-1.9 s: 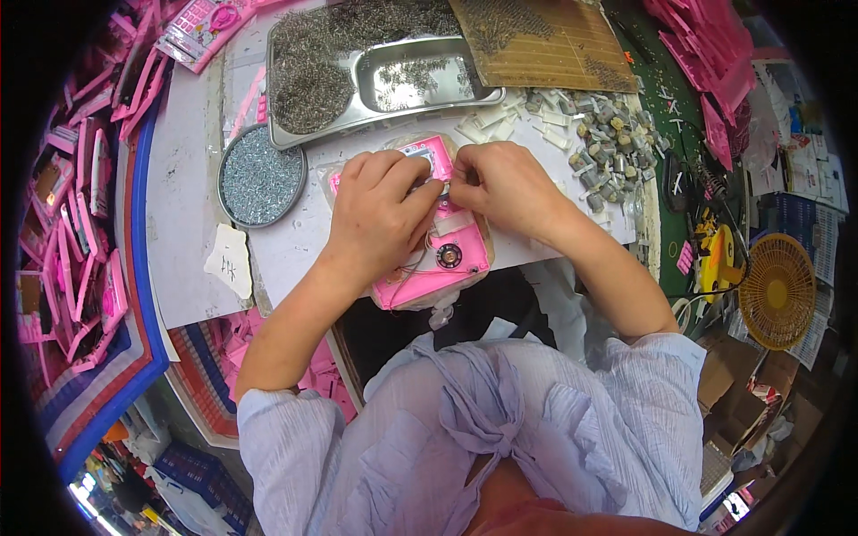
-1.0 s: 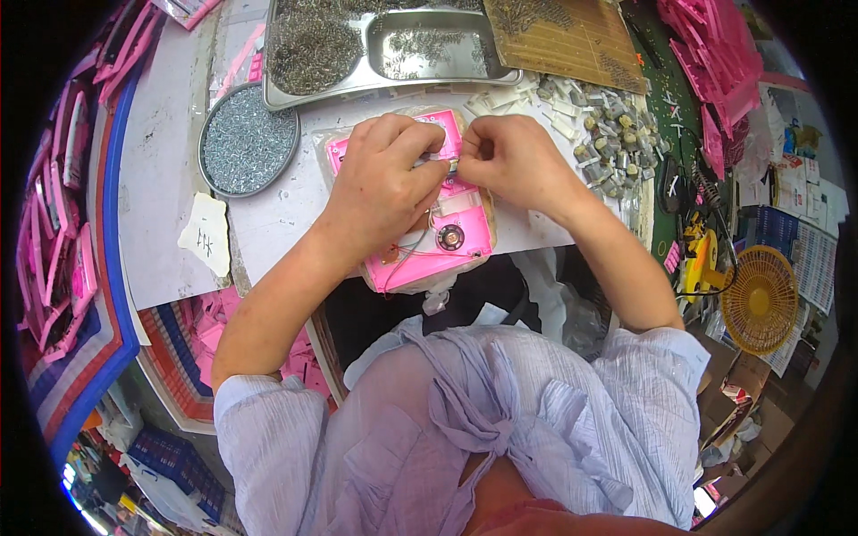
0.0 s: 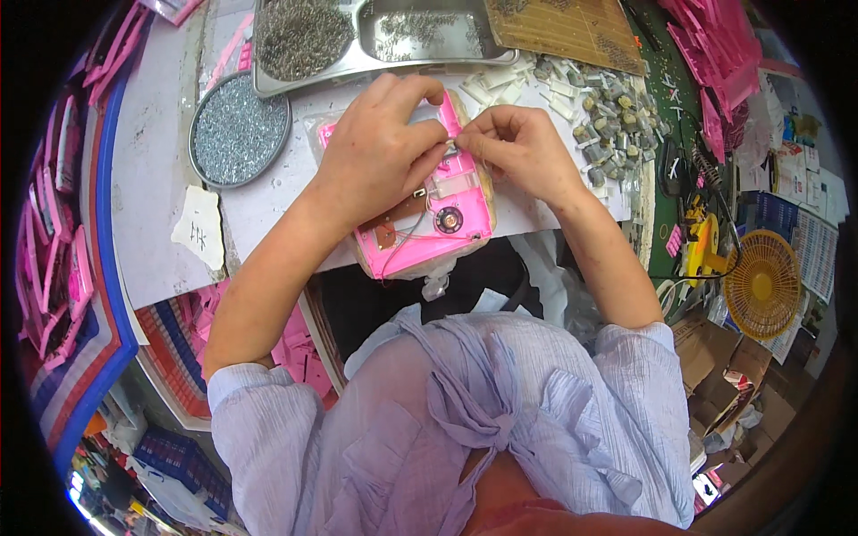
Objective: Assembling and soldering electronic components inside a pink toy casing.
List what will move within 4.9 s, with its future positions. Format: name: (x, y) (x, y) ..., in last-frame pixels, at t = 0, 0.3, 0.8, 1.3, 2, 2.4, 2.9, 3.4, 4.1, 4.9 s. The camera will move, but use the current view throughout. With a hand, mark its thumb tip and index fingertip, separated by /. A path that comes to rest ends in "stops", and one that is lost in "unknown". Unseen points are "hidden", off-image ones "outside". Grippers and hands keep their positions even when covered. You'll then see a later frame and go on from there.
pink plastic back cover: hidden hidden hidden (685, 20) (396, 47) (429, 173) (414, 179) stops
left hand: (438, 149)/(439, 135) (425, 154)/(432, 140) (424, 151)/(444, 132) (426, 130)/(446, 97) (392, 96)/(347, 47) (414, 215)/(343, 133) (401, 230)/(324, 169) (370, 249)/(343, 200) (244, 146)/(235, 157) (316, 157)/(314, 160)
right hand: (461, 142)/(463, 144) (464, 140)/(468, 131) (702, 26)/(706, 19) (690, 34)/(701, 36) (527, 117)/(524, 43) (487, 209)/(495, 153) (471, 188)/(453, 149) (486, 201)/(449, 159) (260, 115)/(251, 107) (439, 96)/(432, 89)

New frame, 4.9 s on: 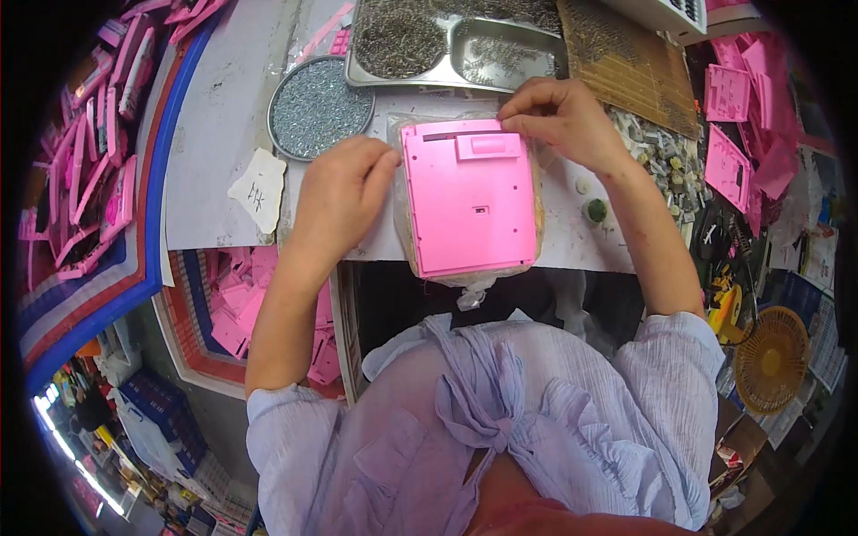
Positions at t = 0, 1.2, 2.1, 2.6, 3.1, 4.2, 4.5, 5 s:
gray electric screwdriver: hidden hidden hidden hidden hidden (711, 246) (723, 226) (690, 310)
left hand: (390, 154)/(385, 157) (320, 126)/(310, 126) (509, 234)/(512, 227) (501, 240)/(504, 231) (486, 244)/(489, 234) (454, 193)/(452, 180) (333, 98)/(326, 93) (311, 102)/(304, 104)
right hand: (511, 124)/(505, 116) (326, 69)/(331, 63) (533, 201)/(523, 180) (572, 158)/(572, 143) unknown

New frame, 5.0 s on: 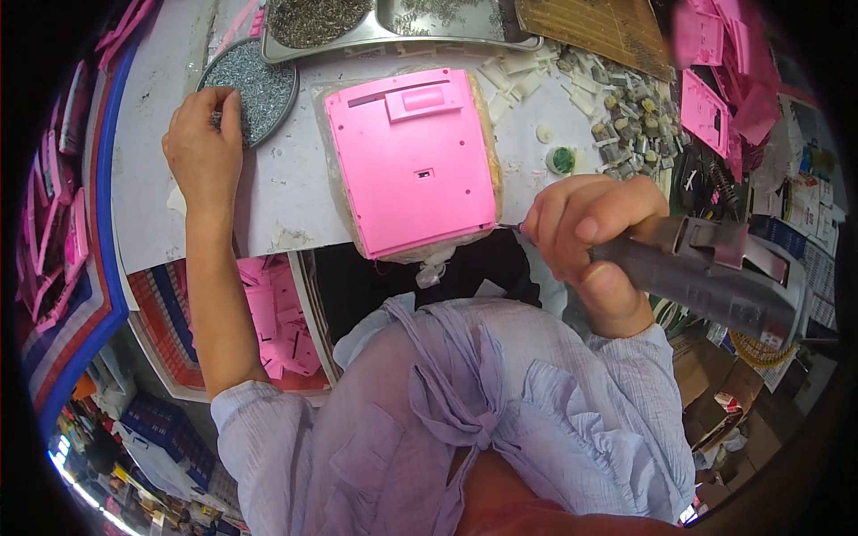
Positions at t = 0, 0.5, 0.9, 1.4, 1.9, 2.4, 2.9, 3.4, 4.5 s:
gray electric screwdriver: (684, 272) (660, 300) (698, 282) (680, 181) (669, 111) outside (554, 54) outside (307, 102)
left hand: (233, 93)/(228, 97) (334, 143)/(323, 143) (423, 195)/(415, 187) (425, 197)/(410, 190) (426, 199)/(411, 196) (428, 199)/(420, 194) (400, 190)/(398, 179) (352, 189)/(340, 191) (374, 197)/(360, 187)
right hand: (575, 292)/(590, 226) (537, 302)/(552, 253) (536, 275)/(562, 255) (497, 178)/(528, 164) (503, 140)/(536, 125) (453, 37)/(447, 6) (477, 244)/(450, 139) (304, 30)/(306, 4) (301, 250)/(299, 141)

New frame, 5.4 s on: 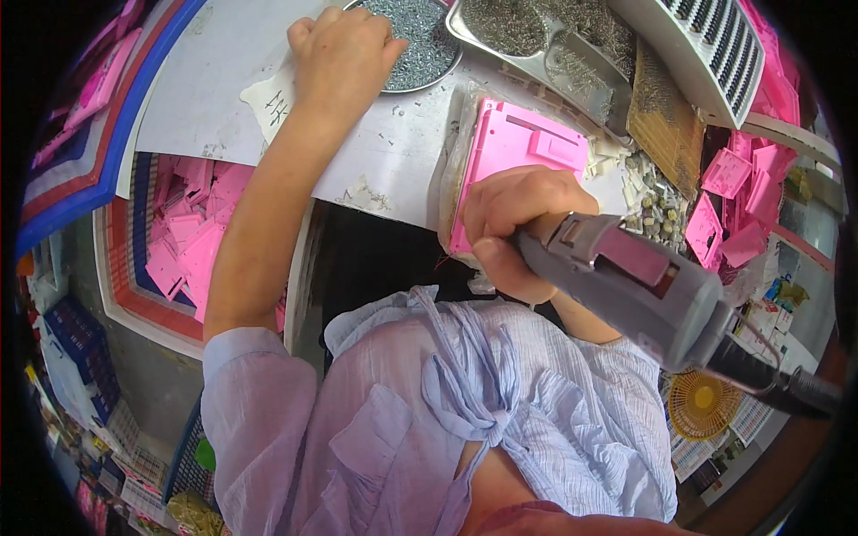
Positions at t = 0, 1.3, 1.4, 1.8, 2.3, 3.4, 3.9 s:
pink plastic back cover: (516, 167) (516, 167) (516, 167) (516, 167) (516, 167) (224, 253) hidden
gray electric screwdriver: (623, 288) (635, 339) (602, 363) (739, 329) (706, 221) (756, 234) (759, 231)
left hand: (390, 43)/(377, 46) (453, 244)/(488, 206) (461, 251)/(485, 206) (472, 225)/(514, 199) (501, 219)/(538, 194) (199, 267)/(198, 266) unknown
right hand: (469, 233)/(496, 230) (496, 307)/(522, 280) (470, 307)/(500, 292) (666, 303)/(680, 253) (637, 173)/(646, 161) (722, 214)/(720, 166) (722, 222)/(720, 171)

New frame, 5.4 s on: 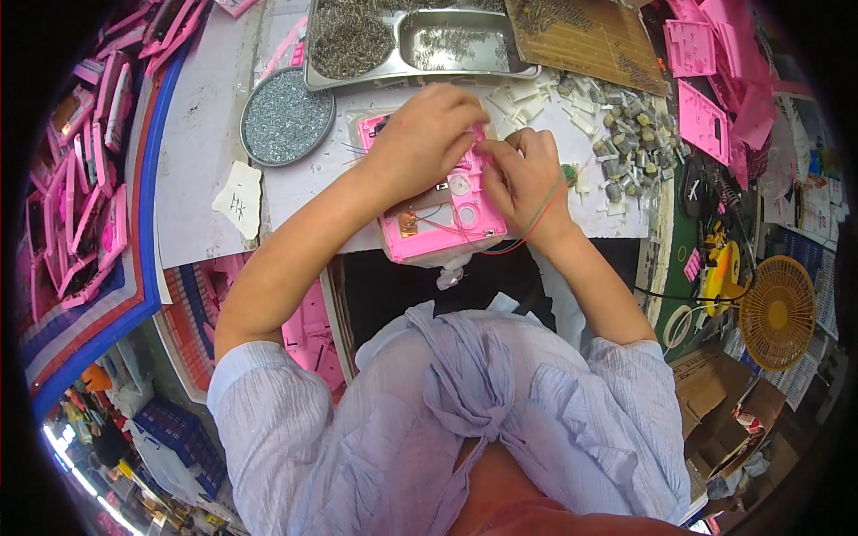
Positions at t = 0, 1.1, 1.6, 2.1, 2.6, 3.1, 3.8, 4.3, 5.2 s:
white plastic slider piece: hidden hidden hidden hidden hidden hidden (575, 154) (574, 169) (501, 215)
left hand: (469, 139)/(483, 111) (418, 309)/(417, 295) (403, 272)/(401, 258) (405, 268)/(402, 256) (403, 265)/(401, 251) (400, 270)/(398, 255) (432, 48)/(428, 44) (450, 50)/(447, 45) (438, 220)/(457, 213)
right hand: (490, 169)/(483, 146) (420, 268)/(412, 245) (579, 0)/outside outside (479, 217)/(472, 204) (494, 197)/(487, 178) (568, 164)/(575, 147) (566, 178)/(567, 156) (513, 229)/(505, 202)

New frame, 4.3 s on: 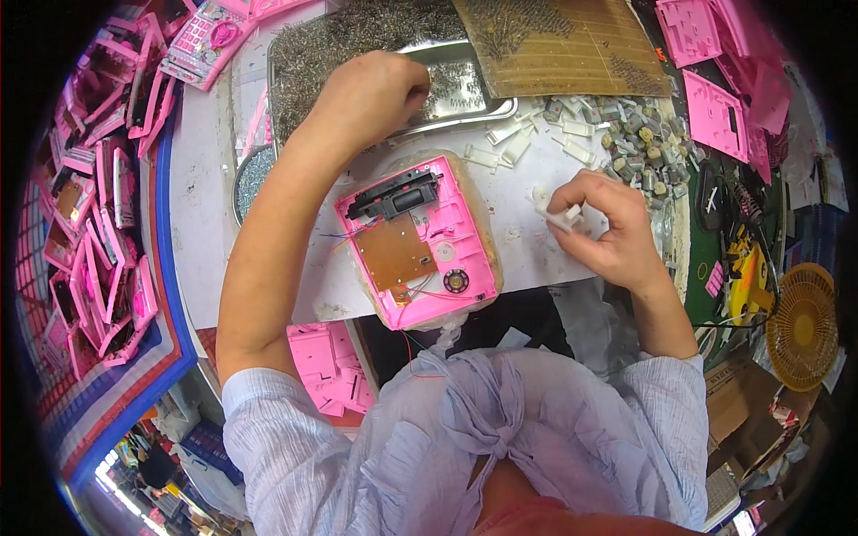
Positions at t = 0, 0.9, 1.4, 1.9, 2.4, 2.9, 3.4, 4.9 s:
white plastic slider piece: (564, 217) (481, 289) (524, 286) (513, 234) (462, 250) (445, 252) (454, 247) hidden
small metal spring: hidden (449, 291) (492, 307) (479, 241) (433, 259) hidden hidden hidden
left hand: (417, 97)/(414, 90) (421, 296)/(442, 284) (455, 249)/(451, 234) (450, 242)/(443, 240) (425, 260)/(420, 253) (437, 275)/(433, 267) (428, 288)/(429, 277) (599, 69)/(587, 58)
right hand: (556, 229)/(553, 206) (495, 302)/(478, 283) (533, 295)/(512, 272) (524, 250)/(515, 225) (489, 256)/(474, 240) (466, 257)/(456, 243) (603, 177)/(607, 165) (599, 259)/(586, 206)

